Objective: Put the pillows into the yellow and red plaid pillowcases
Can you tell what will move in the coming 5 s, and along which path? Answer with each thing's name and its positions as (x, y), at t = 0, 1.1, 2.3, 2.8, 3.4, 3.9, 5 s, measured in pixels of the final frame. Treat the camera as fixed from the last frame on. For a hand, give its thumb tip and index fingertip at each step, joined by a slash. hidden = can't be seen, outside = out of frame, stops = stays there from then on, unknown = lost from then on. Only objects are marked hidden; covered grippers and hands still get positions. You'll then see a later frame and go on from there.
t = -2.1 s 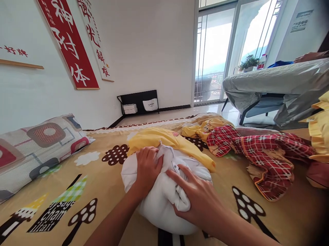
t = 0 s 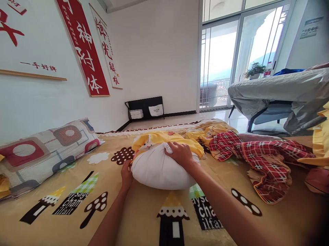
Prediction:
white pillow insert: (162, 168) (173, 169) (168, 173) (174, 170) (178, 170) (167, 170) (162, 182)
yellow rabbit pillowcase: (167, 141) (169, 139) (168, 144) (168, 140) (169, 141) (166, 141) (160, 145)
left hand: (132, 165)/(135, 162) (148, 157)/(148, 156) (143, 170)/(147, 164) (148, 160)/(147, 160) (157, 166)/(159, 159) (142, 163)/(143, 166) (161, 154)/(165, 153)
right hand: (166, 150)/(169, 147) (180, 165)/(176, 150) (172, 156)/(175, 153) (181, 152)/(183, 151) (184, 153)/(187, 150) (164, 161)/(165, 150) (172, 187)/(168, 167)

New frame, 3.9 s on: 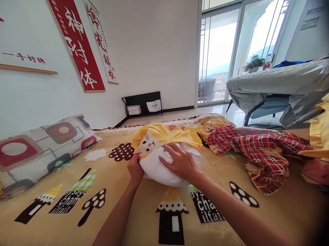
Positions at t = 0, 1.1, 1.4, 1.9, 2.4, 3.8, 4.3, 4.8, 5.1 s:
white pillow insert: (166, 166) (160, 178) (156, 178) (154, 168) (157, 166) (141, 190) (130, 185) (138, 180) (139, 169)
yellow rabbit pillowcase: (164, 137) (158, 140) (154, 139) (146, 136) (131, 119) (139, 140) (121, 144) (131, 133) (193, 190)
left hand: (139, 159)/(140, 162) (160, 149)/(163, 148) (161, 156)/(165, 152) (140, 152)/(143, 148) (129, 143)/(124, 148) (113, 173)/(116, 178) (85, 185)/(81, 201) (86, 172)/(84, 180) (106, 142)/(100, 149)
right hand: (162, 157)/(163, 146) (170, 183)/(167, 163) (160, 160)/(157, 152) (172, 159)/(165, 154) (175, 145)/(168, 132) (130, 167)/(130, 163) (158, 159)/(158, 146) (173, 142)/(171, 136) (179, 137)/(172, 132)

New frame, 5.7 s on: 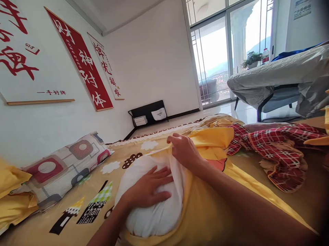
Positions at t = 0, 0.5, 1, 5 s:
white pillow insert: (152, 195) (154, 187) (157, 176) (160, 156)
yellow rabbit pillowcase: (206, 198) (199, 196) (195, 196) (176, 165)
left hand: (172, 198)/(178, 179) (149, 179)/(154, 171) (134, 183)/(136, 180) (135, 166)/(135, 168)
right hand: (177, 147)/(168, 145) (190, 143)/(180, 137) (199, 136)/(189, 135) unknown

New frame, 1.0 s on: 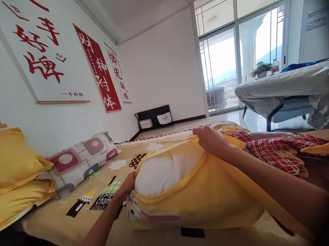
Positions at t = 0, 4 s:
white pillow insert: (164, 172) (166, 158)
yellow rabbit pillowcase: (198, 191) (181, 167)
left hand: (143, 178)/(144, 176) (142, 165)/(142, 166)

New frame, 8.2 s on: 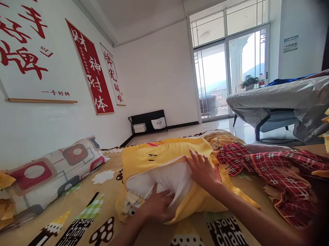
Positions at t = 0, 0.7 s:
left hand: (175, 215)/(179, 201) (136, 179)/(132, 173)
right hand: (195, 169)/(186, 158) (215, 173)/(202, 166)

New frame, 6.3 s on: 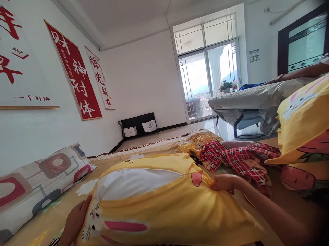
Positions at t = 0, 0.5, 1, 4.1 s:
white pillow insert: (136, 184) (126, 208) (124, 197) (124, 162)
yellow rabbit pillowcase: (164, 202) (165, 209) (157, 213) (139, 186)
right hand: (206, 183)/(213, 182) (188, 172)/(188, 169) (176, 179)/(178, 178) (161, 140)/(163, 142)

